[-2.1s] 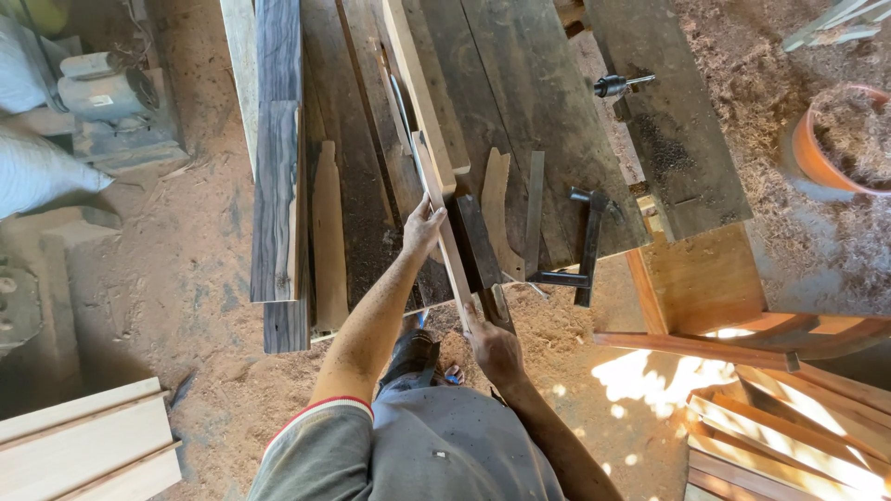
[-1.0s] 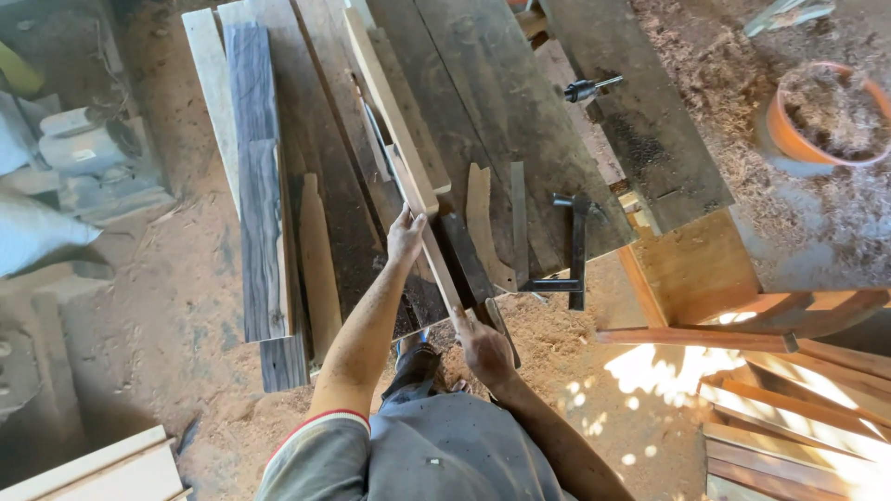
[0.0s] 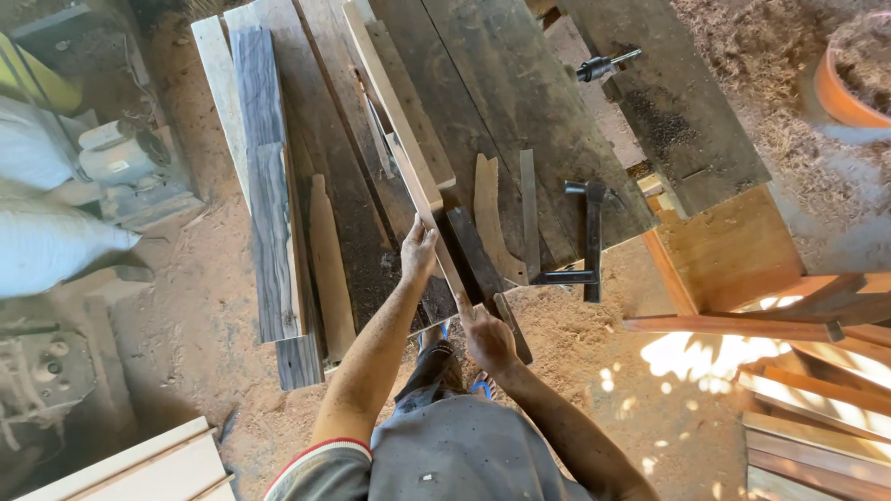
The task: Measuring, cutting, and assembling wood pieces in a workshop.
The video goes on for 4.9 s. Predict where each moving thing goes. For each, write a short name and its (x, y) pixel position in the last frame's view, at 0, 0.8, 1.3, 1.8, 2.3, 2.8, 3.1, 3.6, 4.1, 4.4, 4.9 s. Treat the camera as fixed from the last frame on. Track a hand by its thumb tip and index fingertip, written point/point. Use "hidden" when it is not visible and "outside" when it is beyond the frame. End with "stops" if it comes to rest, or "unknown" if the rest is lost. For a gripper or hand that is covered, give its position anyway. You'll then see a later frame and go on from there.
light wooden board: (429, 225) (426, 216) (425, 213) (428, 212) (423, 211) (427, 210) (427, 210) (425, 207) (427, 205) stops
right hand: (472, 327)/(463, 291) (470, 320)/(462, 282) (470, 314)/(460, 280) (468, 312)/(459, 277) (466, 304)/(457, 273) (463, 301)/(458, 270) (462, 298)/(458, 268) (460, 294)/(457, 265) (457, 293)/(456, 264) (460, 291)/(458, 263) (470, 290)/(462, 261)

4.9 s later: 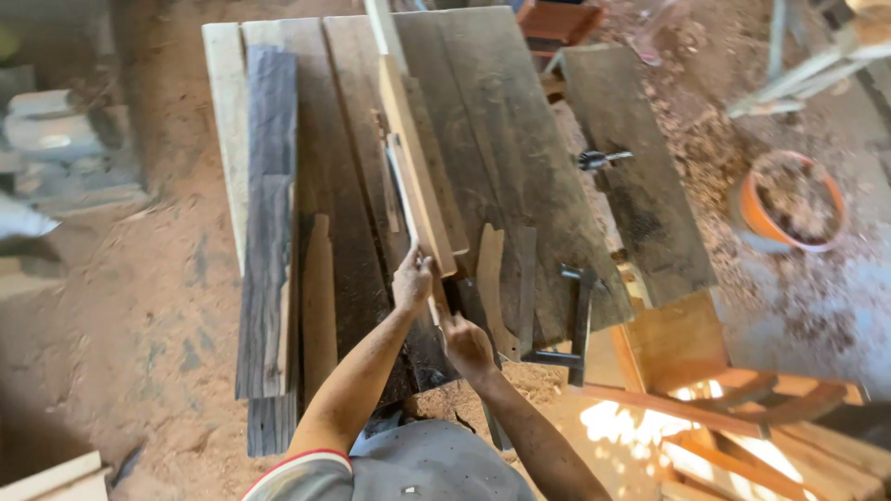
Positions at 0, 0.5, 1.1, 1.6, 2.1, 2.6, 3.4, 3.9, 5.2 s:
light wooden board: (418, 231) (415, 208) (402, 211) (401, 205) (402, 202) (401, 200) (405, 198) (402, 198) (409, 189)
curved wooden push stick: (489, 288) (489, 288) (489, 288) (489, 288) (489, 288) (489, 288) (489, 288) (492, 295) (465, 315)
left hand: (431, 258)/(415, 237) (438, 304)/(430, 262) (417, 298)/(416, 263) (417, 292)/(417, 261) (416, 291)/(418, 256) (426, 294)/(418, 252) (417, 285)/(419, 249) (425, 290)/(416, 244) (426, 280)/(417, 234)
right hand: (446, 327)/(443, 297) (438, 300)/(443, 299) (434, 299)/(432, 298) (436, 296)/(431, 291) (436, 291)/(428, 283) (436, 291)/(426, 279) (489, 322)/(495, 303) (502, 357)/(508, 323) (456, 377)/(465, 334)

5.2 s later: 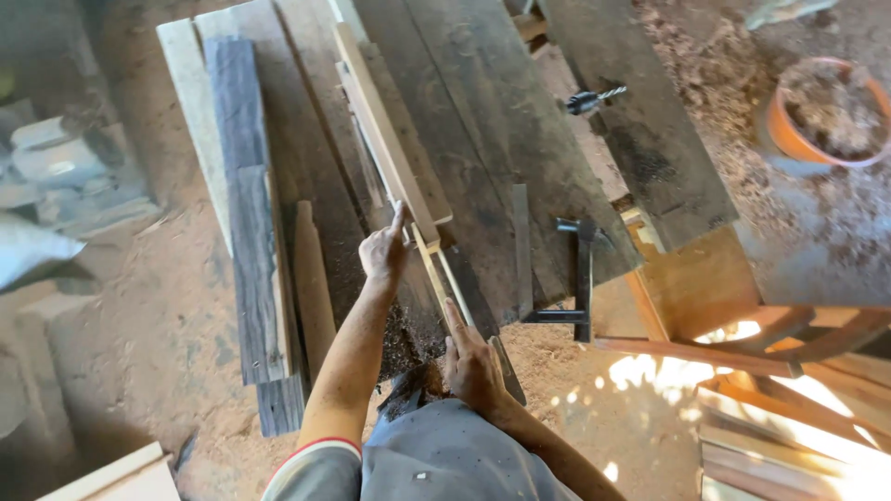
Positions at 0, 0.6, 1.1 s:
curved wooden push stick: (437, 283) (423, 268) (438, 249)

